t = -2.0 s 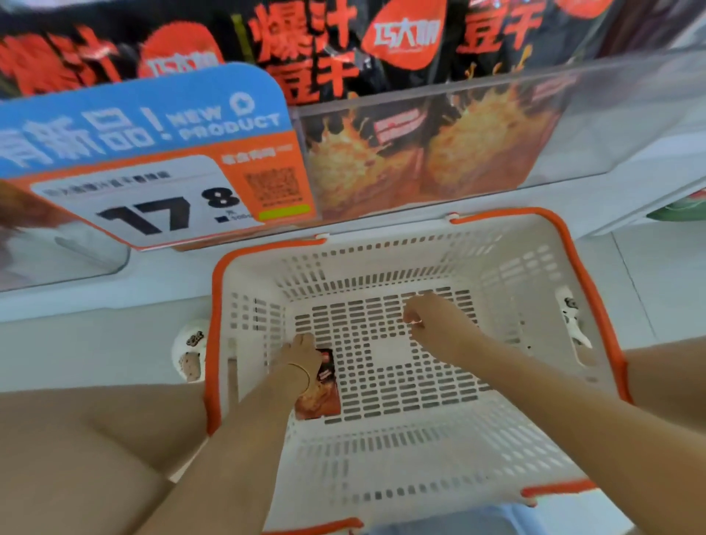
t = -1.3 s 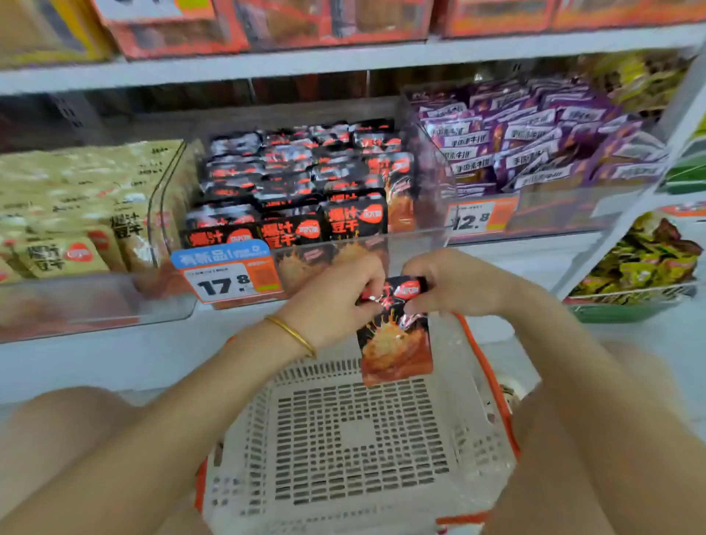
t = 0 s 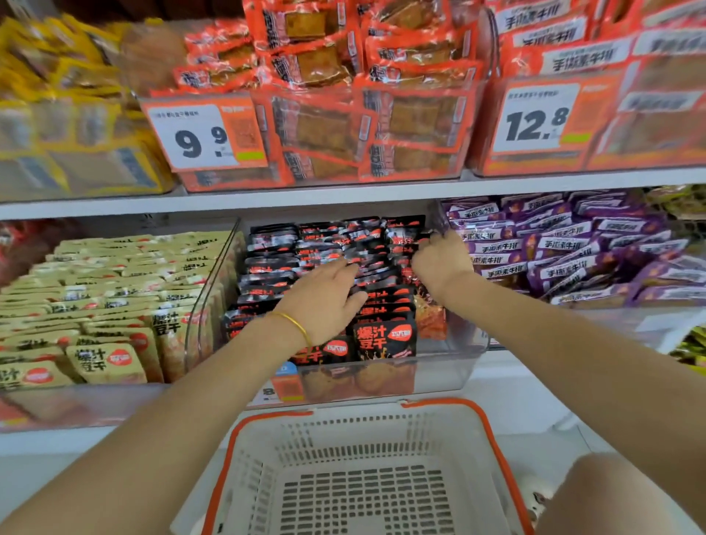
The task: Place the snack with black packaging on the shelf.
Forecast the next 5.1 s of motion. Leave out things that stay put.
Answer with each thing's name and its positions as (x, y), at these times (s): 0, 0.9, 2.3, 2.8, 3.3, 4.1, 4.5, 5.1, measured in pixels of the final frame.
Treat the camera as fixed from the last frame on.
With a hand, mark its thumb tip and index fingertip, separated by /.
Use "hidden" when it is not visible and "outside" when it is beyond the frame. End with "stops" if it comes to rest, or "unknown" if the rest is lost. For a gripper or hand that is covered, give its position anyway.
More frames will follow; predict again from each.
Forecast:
left hand: (365, 290)/(356, 256) (349, 255)/(341, 231) (331, 268)/(320, 241) (332, 265)/(326, 240) (316, 261)/(308, 234) (321, 293)/(317, 269) (319, 287)/(310, 267) (316, 353)/(316, 357)
right hand: (437, 274)/(429, 263) (443, 274)/(421, 254) (358, 279)/(374, 260) (343, 253)/(345, 233) (344, 252)/(348, 233) (332, 291)/(349, 265) (350, 266)/(361, 252) (375, 377)/(373, 370)

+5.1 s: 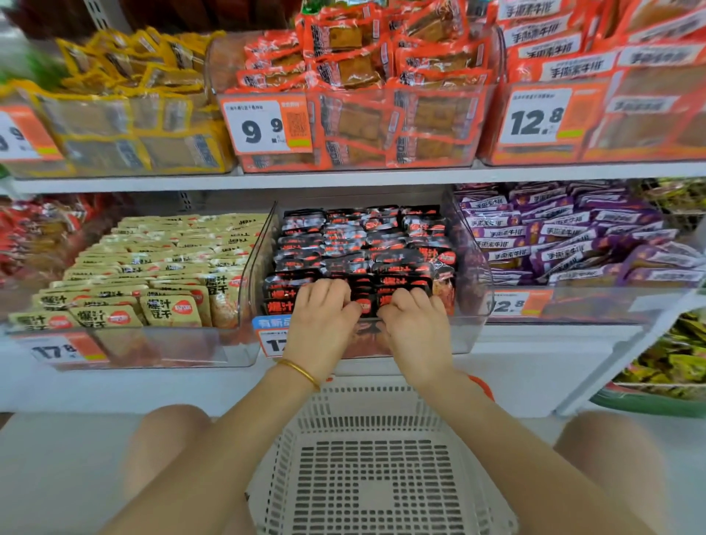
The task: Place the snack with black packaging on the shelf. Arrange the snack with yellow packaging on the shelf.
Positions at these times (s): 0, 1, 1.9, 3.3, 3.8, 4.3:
clear bin of black snack packets: (366, 276) (362, 253) (381, 256) stops
clear bin of pale yellow snack packets: (154, 285) (154, 285) (171, 295) (154, 290) stops
left hand: (345, 311)/(344, 315) (344, 273)/(344, 280) (163, 299)/(179, 278) (191, 267)/(200, 247) (196, 265)/(209, 250) (193, 266)/(206, 248)
right hand: (392, 337)/(391, 329) (388, 306)/(385, 298) (230, 288)/(212, 265) (236, 241)/(231, 235) (237, 247)/(239, 245) (248, 237)/(241, 236)

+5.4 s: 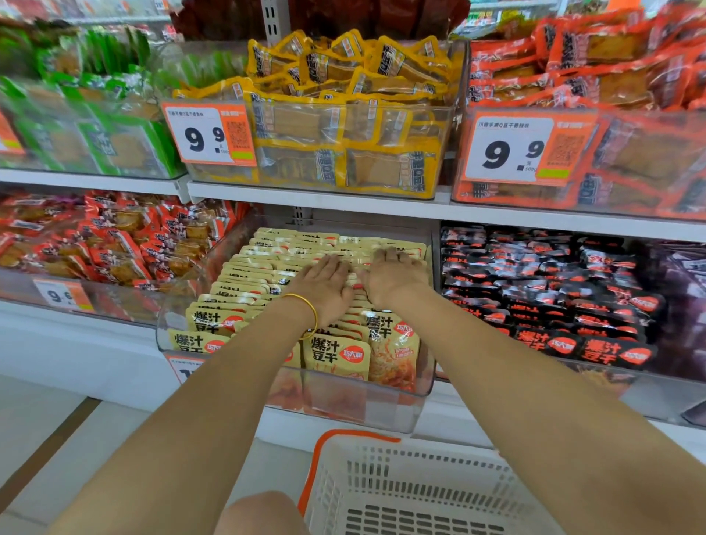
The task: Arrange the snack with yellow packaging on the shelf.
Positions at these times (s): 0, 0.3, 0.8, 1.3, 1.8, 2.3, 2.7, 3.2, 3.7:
clear bin of pale yellow snack packets: (311, 320) (311, 320) (311, 320) (311, 320) (311, 320) (311, 320) (316, 320) (326, 289) (336, 283)
left hand: (349, 281)/(347, 256) (348, 272)/(346, 247) (314, 266)/(311, 241) (277, 274)/(274, 251) (265, 284)/(269, 262) (308, 361)/(303, 358) (291, 374)/(292, 371) (307, 312)/(307, 316) (324, 298)/(317, 304)
right hand: (361, 270)/(385, 249) (360, 261)/(372, 239) (342, 260)/(354, 237) (319, 279)/(328, 256) (296, 301)/(307, 274) (360, 336)/(358, 343) (382, 373)/(372, 373) (391, 319)/(381, 317) (389, 314)/(387, 314)

